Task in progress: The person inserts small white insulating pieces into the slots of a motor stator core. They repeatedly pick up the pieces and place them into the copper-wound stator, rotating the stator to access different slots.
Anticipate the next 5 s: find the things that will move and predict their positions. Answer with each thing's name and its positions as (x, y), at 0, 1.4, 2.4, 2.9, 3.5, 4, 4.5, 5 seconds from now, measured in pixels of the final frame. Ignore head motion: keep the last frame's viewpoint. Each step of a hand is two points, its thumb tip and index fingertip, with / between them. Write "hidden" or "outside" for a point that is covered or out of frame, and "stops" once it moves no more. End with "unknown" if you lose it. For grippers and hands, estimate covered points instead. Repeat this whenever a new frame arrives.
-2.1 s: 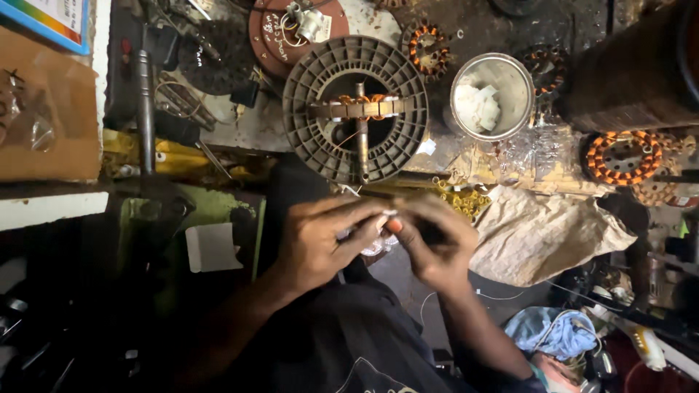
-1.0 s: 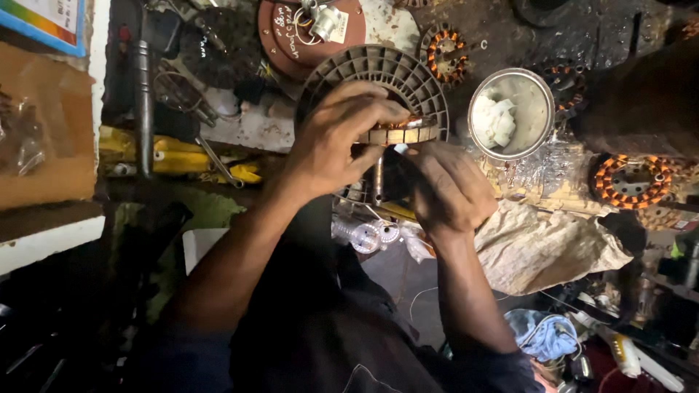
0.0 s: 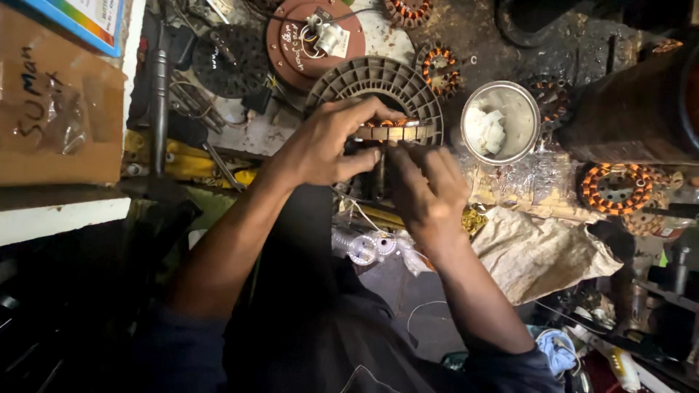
small white insulating piece: hidden hidden hidden hidden (410, 208) (387, 255) (390, 276) (389, 287)
left hand: (374, 156)/(394, 119) (387, 156)/(392, 117) (389, 144)/(388, 115) (394, 152)/(385, 113) (408, 252)/(405, 240) (382, 260)/(382, 252) (383, 286)/(384, 273) (382, 305)/(385, 282)
right hand: (400, 169)/(395, 144) (406, 156)/(424, 121) (471, 177)/(474, 167) (424, 195)/(425, 188) (415, 216)/(416, 208) (396, 267)/(391, 259) (392, 285)/(386, 276) (393, 294)/(397, 284)

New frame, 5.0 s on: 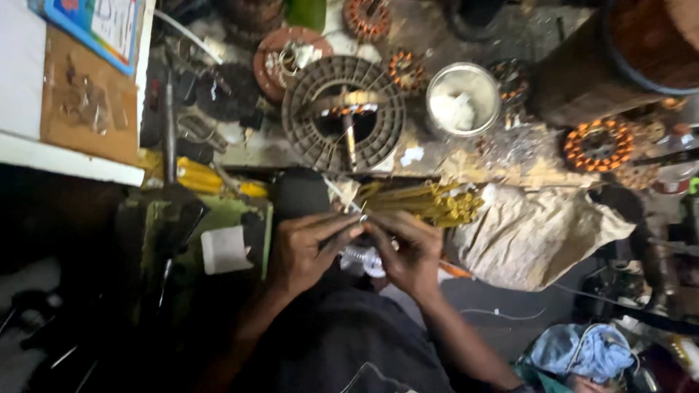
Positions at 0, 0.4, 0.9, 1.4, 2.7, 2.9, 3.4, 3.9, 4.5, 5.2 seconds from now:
copper-wound stator with steel shaft: (345, 105) (345, 105) (348, 97) (350, 95) (349, 94) (349, 93) (349, 88) (350, 93) stops
small white insulating piece: (363, 218) (365, 205) (372, 136) (367, 99) (359, 97) (358, 97) (356, 98) (353, 99) (360, 99) hidden
left hand: (356, 231)/(357, 212) (357, 213)/(358, 199) (346, 105)/(338, 82) (352, 106)/(353, 73) (348, 106)/(350, 79) (348, 107)/(351, 76) (344, 99)/(352, 69) (348, 99)/(346, 77) (352, 104)/(348, 67) (357, 102)/(348, 74)
right hand: (369, 228)/(370, 217) (373, 215)/(370, 200) (381, 139)/(385, 134) (379, 108)/(380, 97) (364, 106)/(367, 92) (361, 107)/(363, 93) (368, 114)/(358, 88) (365, 100)/(363, 76) (370, 103)/(372, 66) (366, 97)/(373, 70)

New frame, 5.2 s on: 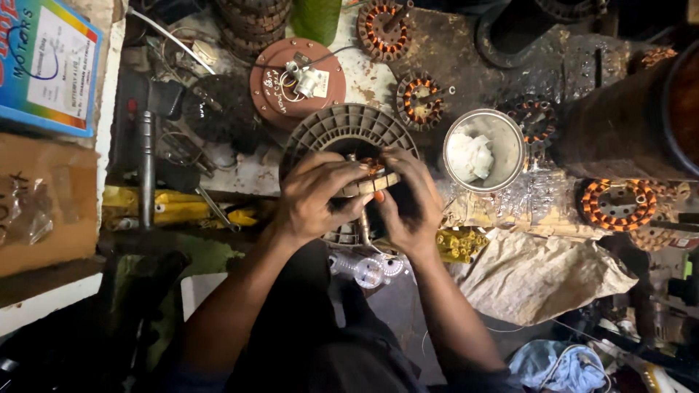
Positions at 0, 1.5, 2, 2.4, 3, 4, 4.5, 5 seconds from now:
copper-wound stator with steel shaft: (364, 182) (367, 182) (367, 180) (360, 182) (350, 169) (406, 237) (395, 219) (404, 224)
left hand: (368, 196)/(361, 166) (367, 191)/(361, 163) (362, 192)/(361, 164) (359, 194)/(360, 164) (356, 180)/(349, 147) (313, 267)/(352, 253) (320, 279)/(328, 266) (354, 314)/(354, 301)
right hand: (380, 190)/(390, 160) (377, 187)/(393, 159) (381, 188)/(399, 166) (377, 201)/(379, 194) (399, 213)/(413, 194) (467, 209)/(440, 201) (423, 205)/(396, 192) (393, 229)/(372, 219)

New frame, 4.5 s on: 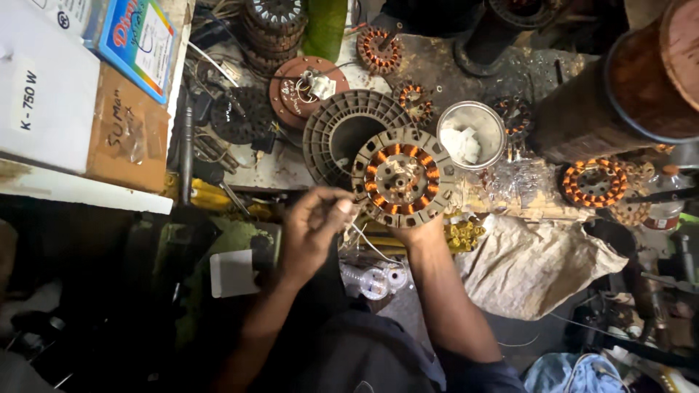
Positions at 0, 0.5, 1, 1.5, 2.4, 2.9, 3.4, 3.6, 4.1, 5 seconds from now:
copper-wound stator with steel shaft: (402, 178) (410, 186) (403, 212) (393, 214) (394, 179) (399, 182) (395, 188) (405, 187) (394, 158) (369, 125)
left hand: (345, 206)/(351, 200) (377, 216)/(376, 208) (405, 173)/(396, 163) (397, 153)/(393, 175) (411, 210)/(393, 195) (388, 218)/(389, 203) (334, 200)/(338, 190) (305, 191)/(312, 186) (294, 193)/(302, 191) (323, 204)/(328, 212)
right hand: (424, 163)/(401, 154) (401, 191)/(382, 185) (396, 194)/(379, 180) (380, 215)/(368, 197) (427, 157)/(402, 150) (437, 155)/(405, 145) (435, 163)/(402, 158) (450, 155)/(409, 149) (452, 124)/(432, 139) (365, 117)/(378, 102)

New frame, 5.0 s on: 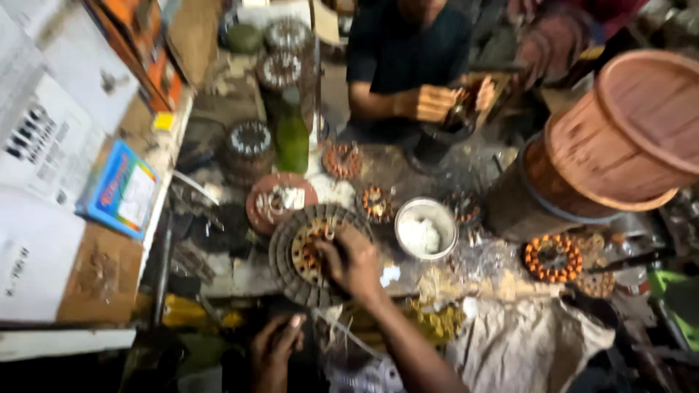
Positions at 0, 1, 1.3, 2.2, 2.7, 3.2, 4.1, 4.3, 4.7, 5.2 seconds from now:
copper-wound stator with steel shaft: (324, 249) (336, 259) (336, 259) (330, 256) (328, 262) stops
left hand: (295, 319)/(302, 326) (326, 267)/(322, 261) (299, 254)/(301, 251) (296, 292)/(285, 283) (314, 274)/(265, 266) (302, 266)/(276, 245) (366, 384)/(367, 376) stops
right hand: (321, 242)/(330, 229) (380, 349)/(382, 348) (382, 344)/(384, 343) (345, 249)/(346, 240) outside (396, 308)/(388, 286) (376, 379)/(378, 371) (376, 389)/(376, 380) (377, 392)/(373, 378) (377, 384)/(375, 374)

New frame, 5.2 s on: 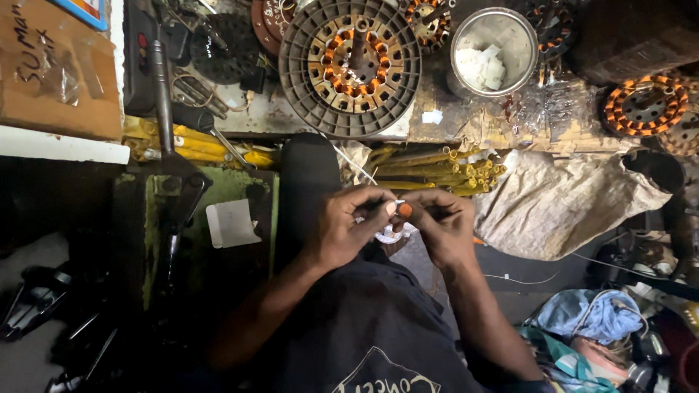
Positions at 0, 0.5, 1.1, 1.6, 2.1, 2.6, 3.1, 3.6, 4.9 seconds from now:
copper-wound stator with steel shaft: (355, 63) (355, 63) (344, 57) (351, 52) (352, 50) (349, 54) (356, 43) (406, 100) (445, 102)
small white insulating piece: (398, 204) (397, 193) (392, 79) hidden hidden hidden hidden hidden hidden
left hand: (391, 212)/(396, 202) (392, 195)/(388, 187) (371, 69)/(363, 53) (363, 72)/(365, 60) (363, 68)/(363, 54) (352, 50)/(327, 18) (317, 9)/(340, 26) (356, 40)/(384, 52) (450, 126)/(444, 85)
right hand: (404, 210)/(402, 200) (402, 196)/(408, 181) (400, 82)/(399, 70) (389, 73)/(389, 58) (385, 90)/(378, 70) (401, 90)/(379, 58) (410, 235)/(408, 228) (409, 199)/(429, 159) (457, 110)/(458, 94)

